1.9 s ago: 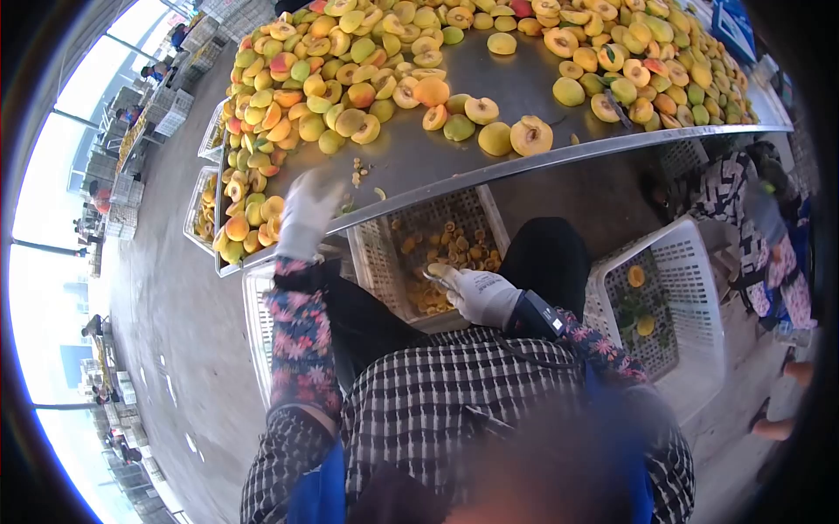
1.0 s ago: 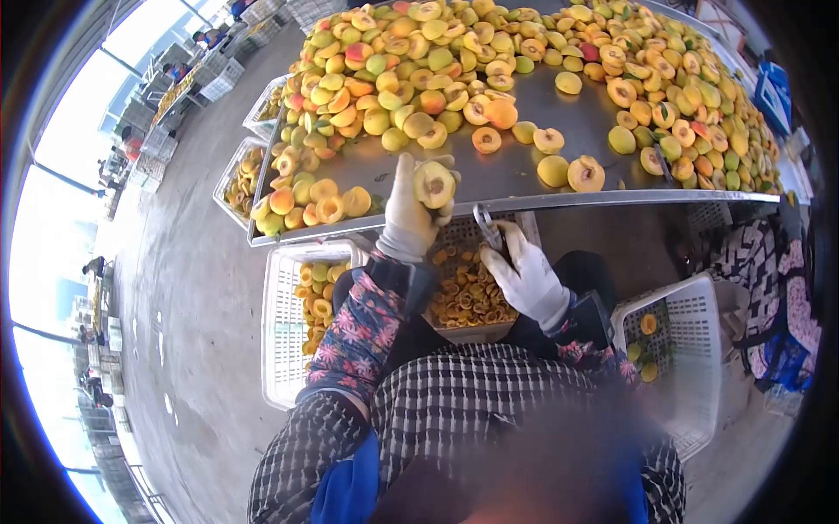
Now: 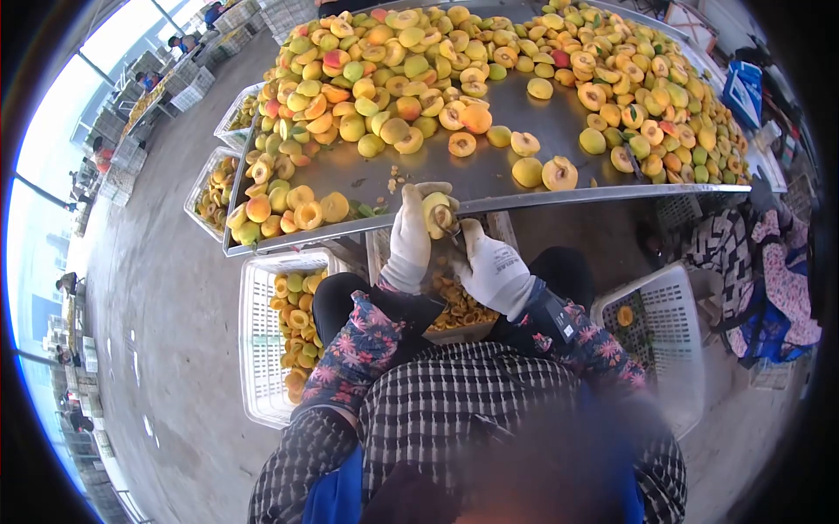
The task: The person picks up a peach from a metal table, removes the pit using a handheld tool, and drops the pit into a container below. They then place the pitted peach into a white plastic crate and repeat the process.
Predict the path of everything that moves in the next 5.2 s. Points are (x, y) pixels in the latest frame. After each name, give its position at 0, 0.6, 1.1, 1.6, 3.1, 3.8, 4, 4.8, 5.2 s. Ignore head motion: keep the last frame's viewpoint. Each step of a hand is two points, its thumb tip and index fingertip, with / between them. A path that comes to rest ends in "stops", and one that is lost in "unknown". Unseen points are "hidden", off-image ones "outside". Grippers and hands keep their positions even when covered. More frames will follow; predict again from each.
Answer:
metal pitting tool: (452, 229) (460, 235) (466, 233) (475, 235) (467, 244) (464, 251) (465, 250) (453, 280) (455, 281)
greenish peach half: (439, 214) (447, 226) (452, 221) (460, 218) (464, 222) (460, 229) (458, 229) hidden hidden
left hand: (400, 184)/(448, 191) (423, 192)/(458, 212) (432, 195)/(462, 198) (429, 194)/(461, 197) (449, 187)/(471, 211) (449, 191)/(469, 216) (440, 187)/(466, 213) (372, 182)/(360, 165) (478, 142)/(463, 128)
right hand: (454, 255)/(464, 232) (474, 259)/(478, 233) (474, 254)/(484, 239) (473, 258)/(482, 238) (468, 265)/(471, 248) (458, 272)/(461, 273) (459, 272)/(452, 267) (463, 291)/(463, 269) (462, 293)/(465, 284)

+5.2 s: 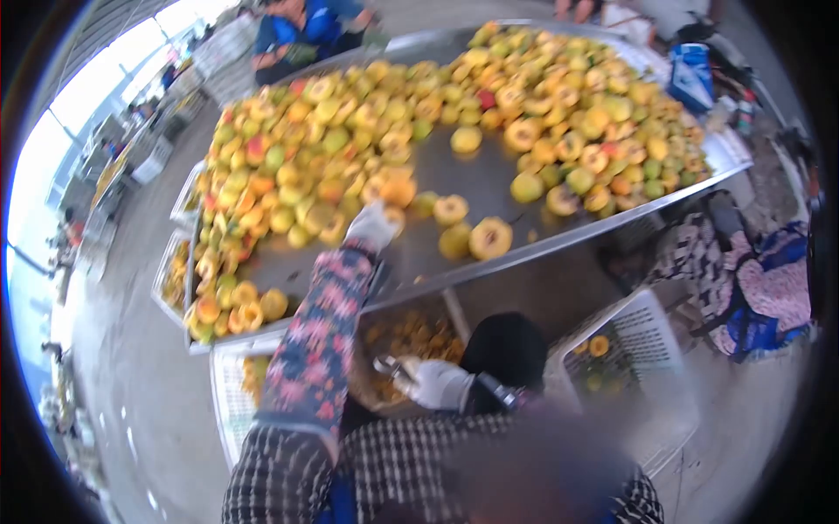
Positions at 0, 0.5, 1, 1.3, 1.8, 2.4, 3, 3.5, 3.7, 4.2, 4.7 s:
metal pitting tool: (392, 369) (383, 310) (386, 332) (393, 347) (398, 342) (384, 364) (394, 377) (388, 380) (383, 339) (366, 331) (385, 352)
small orange peach half: (392, 220) (355, 294) (370, 315) (378, 330) (394, 325) (346, 332) hidden hidden hidden hidden hidden
yellow peach half: (456, 241) (456, 241) (456, 241) (456, 241) (456, 241) (456, 241) (457, 241) (377, 245) (351, 280) (362, 310) (378, 328)
left hand: (401, 217)/(387, 203) (323, 268)/(353, 266) (351, 285)/(374, 295) (369, 292)/(390, 315) (380, 290)/(403, 308) (331, 303)/(349, 311) (457, 258)/(458, 226) (353, 228)/(379, 222) (308, 262)/(336, 255) (313, 293)/(345, 292) (353, 304)/(379, 326)
right hand: (399, 381)/(404, 369) (390, 333)/(393, 306) (387, 351)/(401, 336) (391, 355)/(393, 321) (401, 368)/(391, 349) (399, 375)/(394, 384) (410, 391)/(402, 367) (404, 397)/(402, 383) (395, 362)/(389, 339) (379, 358)/(379, 333) (391, 367)/(390, 342)

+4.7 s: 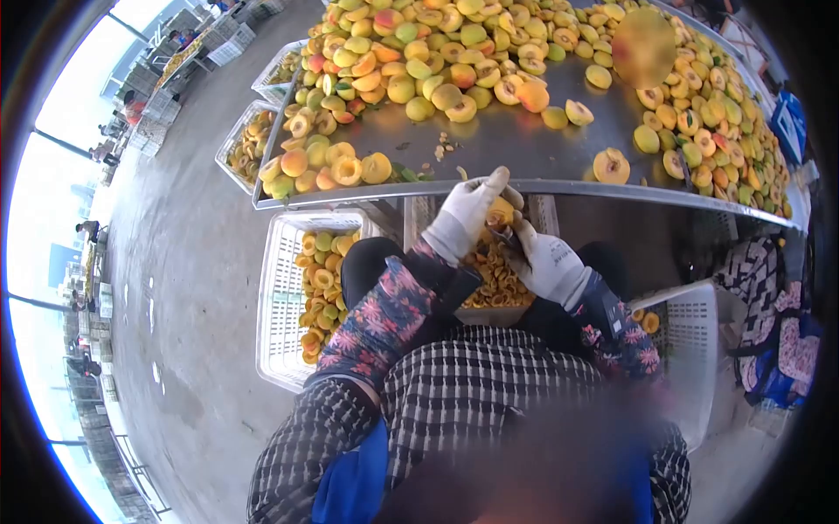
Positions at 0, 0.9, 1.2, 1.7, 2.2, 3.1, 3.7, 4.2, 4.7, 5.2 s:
metal pitting tool: (507, 234) (533, 240) (516, 233) (500, 252) (493, 261) (706, 319) hidden (794, 288) (793, 298) (742, 232)
yellow peach half: (497, 212) (500, 207) (465, 191) hidden hidden hidden hidden hidden hidden hidden
left hand: (503, 169)/(516, 203) (510, 173)/(524, 185) (479, 155)/(490, 167) (316, 164)/(311, 148) (319, 159)/(314, 143) (351, 169)/(349, 149) (263, 227)/(259, 211) (349, 182)/(346, 160) (464, 158)/(469, 147) (465, 166)/(462, 165)
right hand: (511, 252)/(514, 226) (532, 243)/(539, 266) (519, 256)/(517, 254) (503, 281)/(499, 255) (499, 281)/(496, 260) (756, 222)/(769, 204) unknown

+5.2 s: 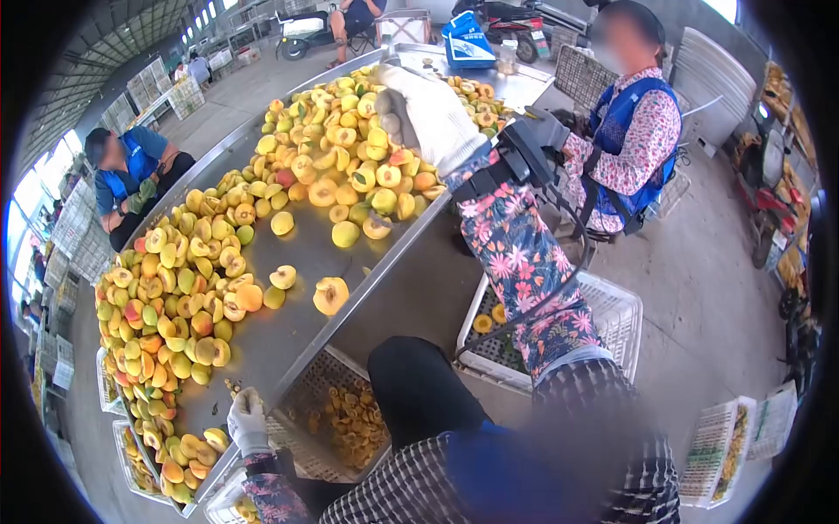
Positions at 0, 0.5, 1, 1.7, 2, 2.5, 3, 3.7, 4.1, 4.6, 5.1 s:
metal pitting tool: (441, 226) (366, 254) (315, 273) (262, 326) (274, 385) (293, 381) (303, 427) (307, 424) (297, 422) (289, 422) (299, 428)
large yellow peach half: (330, 296) (330, 296) (328, 300) (266, 365) (285, 418) (283, 422) (288, 429) (286, 428) (273, 418) (268, 416) (274, 430)
left hand: (251, 395)/(251, 394) (254, 392)/(251, 391) (251, 394)/(249, 392) (227, 398)/(236, 373) (270, 406)/(272, 390) (243, 422)/(263, 400) (247, 427)/(272, 409) (251, 420)/(269, 403) (250, 414)/(265, 404) (249, 415)/(256, 399) (256, 437)/(259, 415)
right hand: (383, 67)/(379, 85) (335, 142)/(337, 153) (319, 297)/(334, 279) (261, 353)/(260, 346) (292, 411)/(282, 381) (303, 400)/(301, 395) (321, 433)/(316, 420) (319, 432)/(315, 419) (311, 438)/(309, 437) (293, 432)/(300, 427) (295, 440)/(301, 429)

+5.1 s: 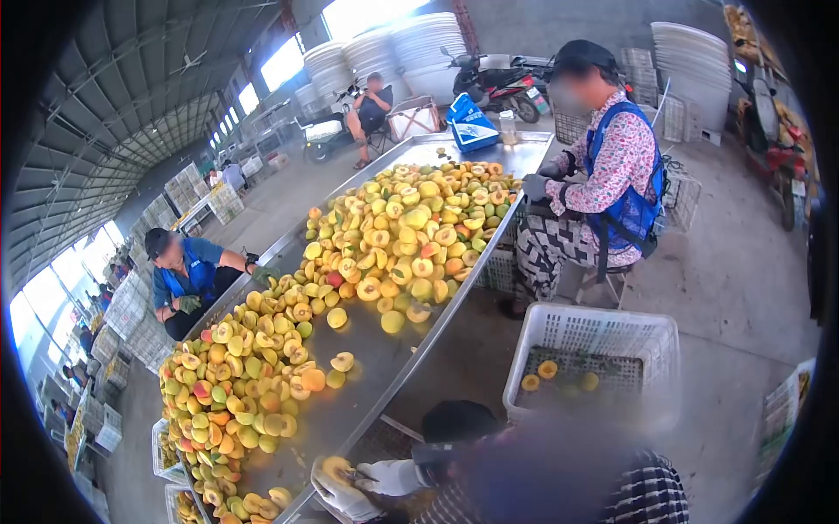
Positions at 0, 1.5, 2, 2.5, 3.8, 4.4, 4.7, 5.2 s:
large yellow peach half: (337, 470) (335, 481) (351, 479) (350, 478) (347, 472) (328, 483) (326, 484) (335, 482)
left hand: (321, 475)/(325, 460) (311, 475)/(326, 468) (324, 467)/(339, 464) (328, 468)/(341, 464) (315, 472)/(328, 464) (298, 484)/(309, 472) (299, 482)/(309, 472) (305, 480)/(316, 470)
right hand: (355, 484)/(362, 478) (364, 488)/(364, 485) (362, 501)/(374, 500) (361, 494)/(369, 499) (366, 497)/(366, 486) (377, 484)/(372, 475) (385, 482)/(361, 465) (387, 476)/(365, 462)

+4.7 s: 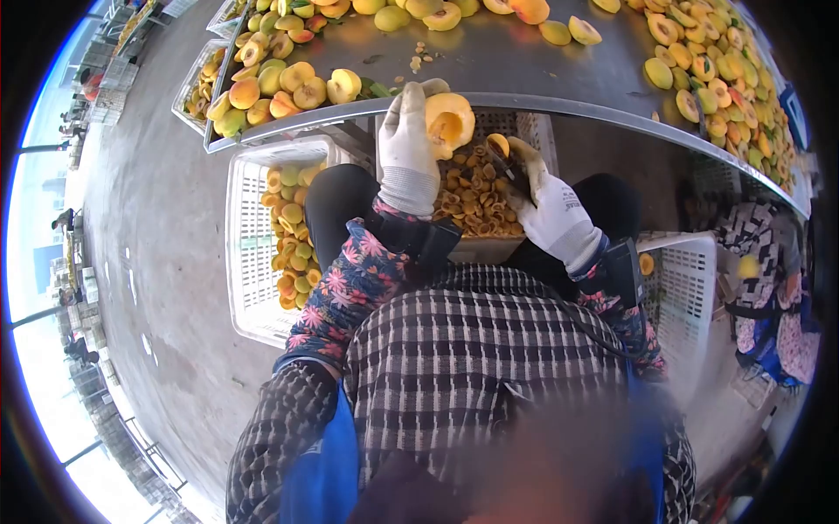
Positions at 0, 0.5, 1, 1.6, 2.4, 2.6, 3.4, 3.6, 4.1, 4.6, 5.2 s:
metal pitting tool: (506, 166) (515, 164) (482, 168) (522, 186) (653, 61) (652, 58) (576, 84) (578, 94) (585, 125) (553, 138) (538, 160)
large yellow peach half: (446, 123) (458, 130) (477, 132) (445, 122) hidden hidden hidden hidden hidden hidden hidden
pale yellow peach half: (585, 30) (585, 30) (585, 30) (585, 30) (585, 30) (571, 36) (495, 76) (511, 65) (530, 97) (564, 122) (540, 132)
left hand: (411, 87)/(438, 87) (422, 92)/(448, 92) (440, 94)/(473, 99) (407, 91)/(427, 83) (598, 25)/(586, 8) (599, 53)/(600, 32) (505, 90)/(505, 71) (510, 64)/(512, 42) (494, 54)/(521, 50) (547, 78)/(566, 82) (539, 92)/(546, 100)
right hand: (513, 194)/(517, 146) (522, 188)/(524, 148) (494, 195)/(489, 148) (525, 200)/(527, 160) (644, 69)/(652, 61) (644, 68)/(652, 58) (568, 102)/(567, 95) (566, 115)/(560, 96) (576, 159)/(583, 124) (564, 174)/(573, 154) (545, 184)/(553, 168)

